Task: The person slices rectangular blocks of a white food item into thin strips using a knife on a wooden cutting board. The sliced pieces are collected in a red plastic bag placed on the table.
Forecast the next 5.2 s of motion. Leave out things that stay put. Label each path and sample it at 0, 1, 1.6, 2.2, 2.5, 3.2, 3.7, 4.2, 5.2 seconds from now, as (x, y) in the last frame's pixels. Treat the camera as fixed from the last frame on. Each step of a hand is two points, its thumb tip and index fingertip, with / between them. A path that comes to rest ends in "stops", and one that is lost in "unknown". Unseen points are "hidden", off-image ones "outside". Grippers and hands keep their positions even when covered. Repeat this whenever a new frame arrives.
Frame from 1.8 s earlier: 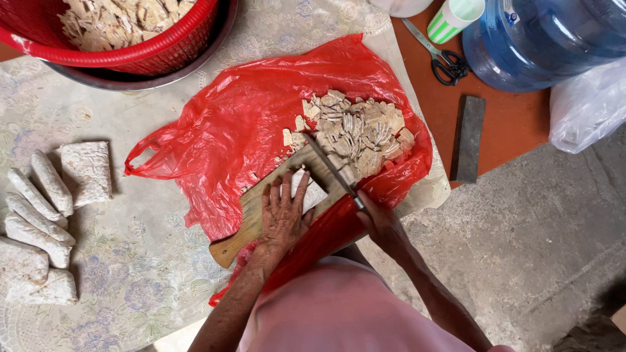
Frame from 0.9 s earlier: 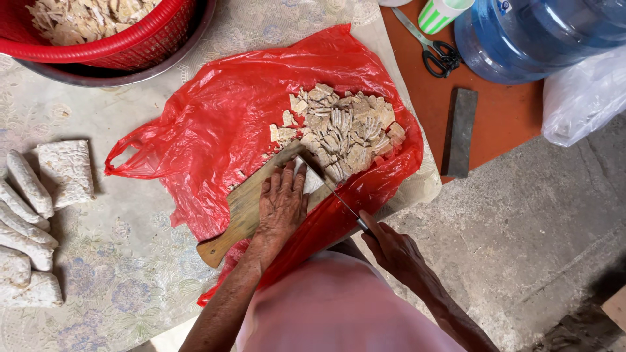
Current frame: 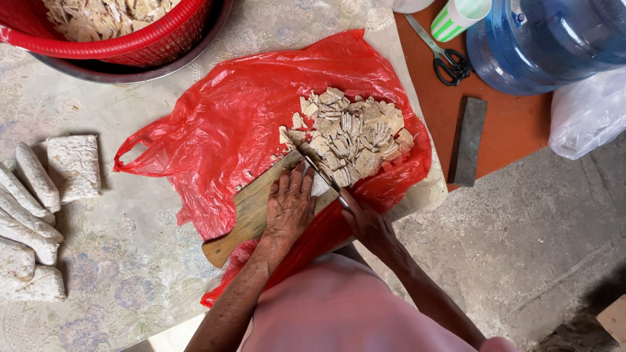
kitchen knife: (318, 171) (325, 234) (327, 233) (332, 191) (313, 206) (257, 195) (241, 232) (206, 218) (214, 242)
wooden cutting board: (268, 203) (268, 203) (268, 203) (268, 203) (254, 242) (205, 231) (233, 227) stops
white tempeh block: (314, 182) (298, 217) (302, 217) (311, 228) (292, 226) (244, 214) (206, 213) (201, 228) (187, 242)
left hand: (313, 198)/(309, 168) (297, 231)/(290, 203) (301, 229)/(294, 202) (310, 246)/(309, 214) (291, 241)/(289, 212) (247, 229)/(239, 199) (208, 227)/(200, 202) (202, 241)/(193, 215) (190, 254)/(178, 229)
right hand: (344, 211)/(344, 187) (352, 275)/(352, 246) (356, 274)/(354, 246) (360, 233)/(361, 210) (336, 247)/(338, 225) (283, 233)/(284, 211) (263, 269)/(263, 243) (231, 254)/(230, 231) (236, 279)/(236, 252)

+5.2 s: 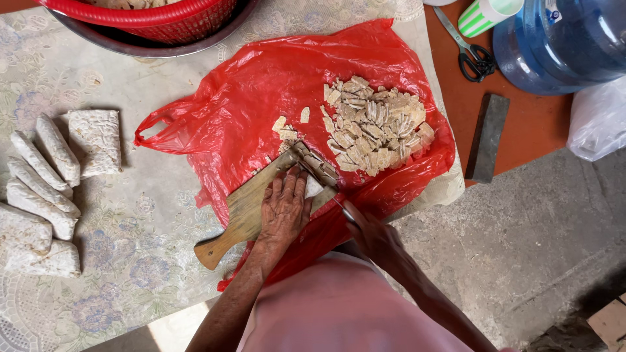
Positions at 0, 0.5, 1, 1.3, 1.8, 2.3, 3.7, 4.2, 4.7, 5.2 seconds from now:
kitchen knife: (327, 190) (340, 207) (339, 222) (311, 203) (325, 225) (284, 173) (282, 221) (264, 189) (266, 173) (288, 220)
white tempeh block: (309, 186) (315, 192) (312, 208) (306, 213) (298, 213) (288, 190) (262, 215) (263, 204) (273, 189) (256, 204)
left hand: (309, 198)/(303, 172) (314, 204)/(307, 178) (312, 219)/(303, 194) (309, 223)/(299, 196) (295, 230)/(288, 200) (287, 208)/(279, 175) (262, 229)/(250, 201) (264, 217)/(252, 189) (275, 201)/(262, 174) (260, 223)/(247, 194)
right hand: (349, 226)/(349, 201) (369, 246)/(368, 218) (370, 263)/(368, 235) (334, 238)/(334, 214) (348, 259)/(348, 233) (315, 211)/(313, 187) (313, 262)/(312, 234) (299, 231)/(298, 205) (291, 207)/(289, 181) (313, 254)/(312, 226)

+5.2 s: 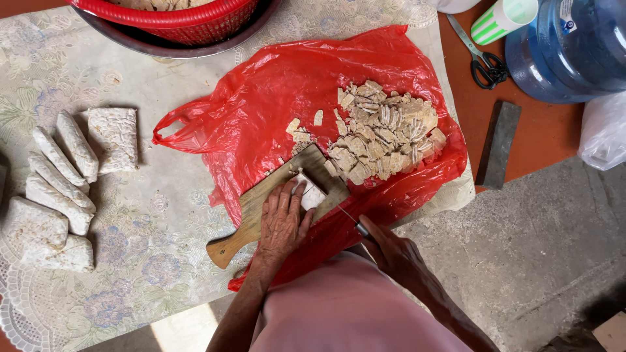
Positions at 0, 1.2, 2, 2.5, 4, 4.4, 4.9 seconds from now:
kitchen knife: (340, 209) (298, 170) (300, 199) (299, 211) (266, 186) (283, 210) (265, 201)
white tempeh block: (309, 193) (297, 181) (287, 213) (275, 196) (260, 194) (260, 197) (251, 198)
left hand: (311, 211)/(302, 182) (299, 194)/(290, 166) (287, 225)/(280, 204) (271, 202)/(267, 187) (258, 198)/(253, 182) (257, 201)/(251, 186) (250, 200)/(242, 186)
right hand: (365, 242)/(364, 215) (326, 204)/(325, 182) (329, 240)/(328, 215) (320, 244)/(319, 217) (293, 223)/(292, 199) (308, 245)/(310, 219) (291, 237)/(291, 211)

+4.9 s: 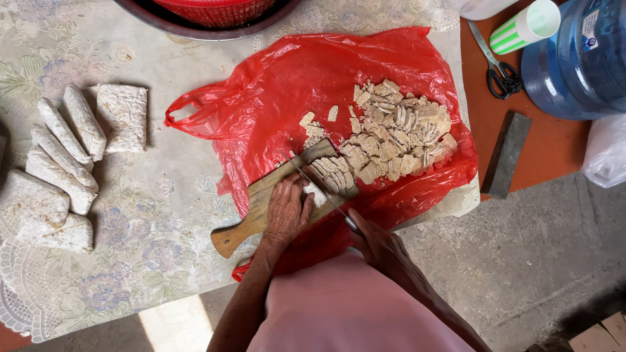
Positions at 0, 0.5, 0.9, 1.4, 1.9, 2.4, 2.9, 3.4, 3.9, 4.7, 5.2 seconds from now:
kitchen knife: (328, 198) (316, 191) (310, 181) (355, 171) (374, 205) (357, 166) (344, 172) (339, 171) (343, 174) (367, 198) (346, 185)
white tempeh block: (314, 194) (310, 203) (305, 186) (334, 200) (350, 188) (348, 172) (343, 187) (342, 186) (348, 189) (353, 199) (353, 201)
left hand: (312, 195)/(305, 180) (308, 204)/(301, 189) (305, 187)/(298, 173) (334, 199)/(327, 186) (344, 194)/(344, 174) (342, 179)/(341, 159) (337, 195)/(334, 174) (337, 192)/(334, 171) (344, 195)/(340, 175) (351, 208)/(342, 192) (354, 204)/(345, 191)
right hand: (354, 237)/(355, 210) (347, 238)/(347, 212) (336, 223)/(337, 198) (376, 214)/(380, 191) (396, 238)/(398, 213) (382, 203)/(382, 178) (375, 216)/(374, 190) (372, 213)/(370, 188) (375, 213)/(372, 189) (398, 234)/(397, 207) (377, 220)/(372, 196)

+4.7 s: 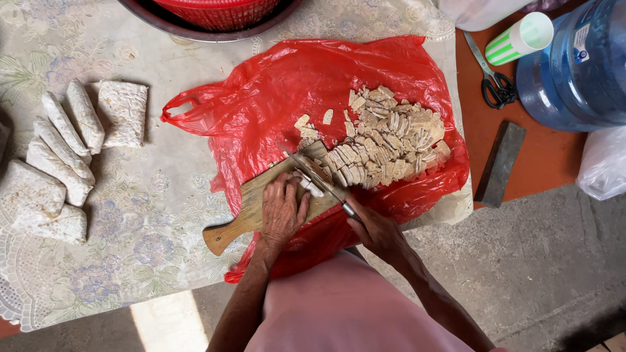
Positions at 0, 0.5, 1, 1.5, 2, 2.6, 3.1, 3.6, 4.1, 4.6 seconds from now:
kitchen knife: (323, 185) (306, 173) (294, 177) (293, 182) (298, 167) (307, 175) (392, 152) (422, 172) (438, 179) (421, 164)
wooden cutting board: (278, 198) (278, 198) (278, 198) (278, 198) (278, 198) (278, 198) (358, 203) (409, 209) (444, 228) (400, 231)
white tempeh block: (309, 186) (311, 189) (298, 188) (298, 192) (297, 170) (305, 183) hidden hidden hidden hidden
pair of white tempeh blocks: (75, 120) (75, 120) (75, 120) (75, 120) (75, 120) (75, 120) (75, 120) (75, 120) (75, 120) (212, 121)
left hand: (308, 195)/(299, 179) (312, 191)/(303, 179) (299, 192)/(290, 180) (300, 197)/(292, 186) (297, 170)/(294, 163) (303, 181)/(300, 174) (320, 190)/(315, 178) (367, 189)/(359, 174) (422, 212)/(423, 190) (247, 103)/(209, 67)
right hand: (351, 221)/(350, 195) (334, 208)/(331, 185) (326, 216)/(324, 193) (323, 220)/(322, 196) (326, 205)/(325, 182) (332, 214)/(332, 190) (415, 195)/(417, 173) (444, 214)/(442, 188) (454, 214)/(459, 189) (427, 204)/(437, 183)

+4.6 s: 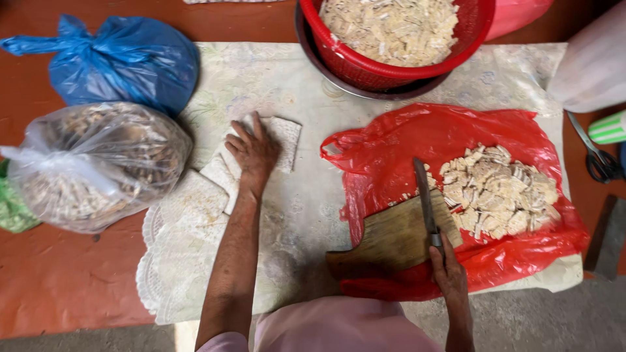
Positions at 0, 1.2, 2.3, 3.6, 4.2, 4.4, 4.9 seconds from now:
kitchen knife: (427, 203) (410, 218) (408, 224) (414, 257) (394, 257) (384, 245) (397, 299)
pair of white tempeh blocks: (245, 137) (384, 220) (380, 225) (390, 238) stops
left hand: (276, 126)/(251, 94) (376, 215)/(362, 183) (371, 236)/(351, 211) (386, 249)/(388, 227) (380, 255)/(380, 230) (380, 256)/(380, 230) (381, 216)/(383, 206)
right hand: (430, 243)/(442, 225) (424, 259)/(429, 235) (429, 267)/(432, 243) (442, 305)/(443, 277) (421, 308)/(422, 280) (410, 296)/(410, 271) (442, 344)/(439, 318)

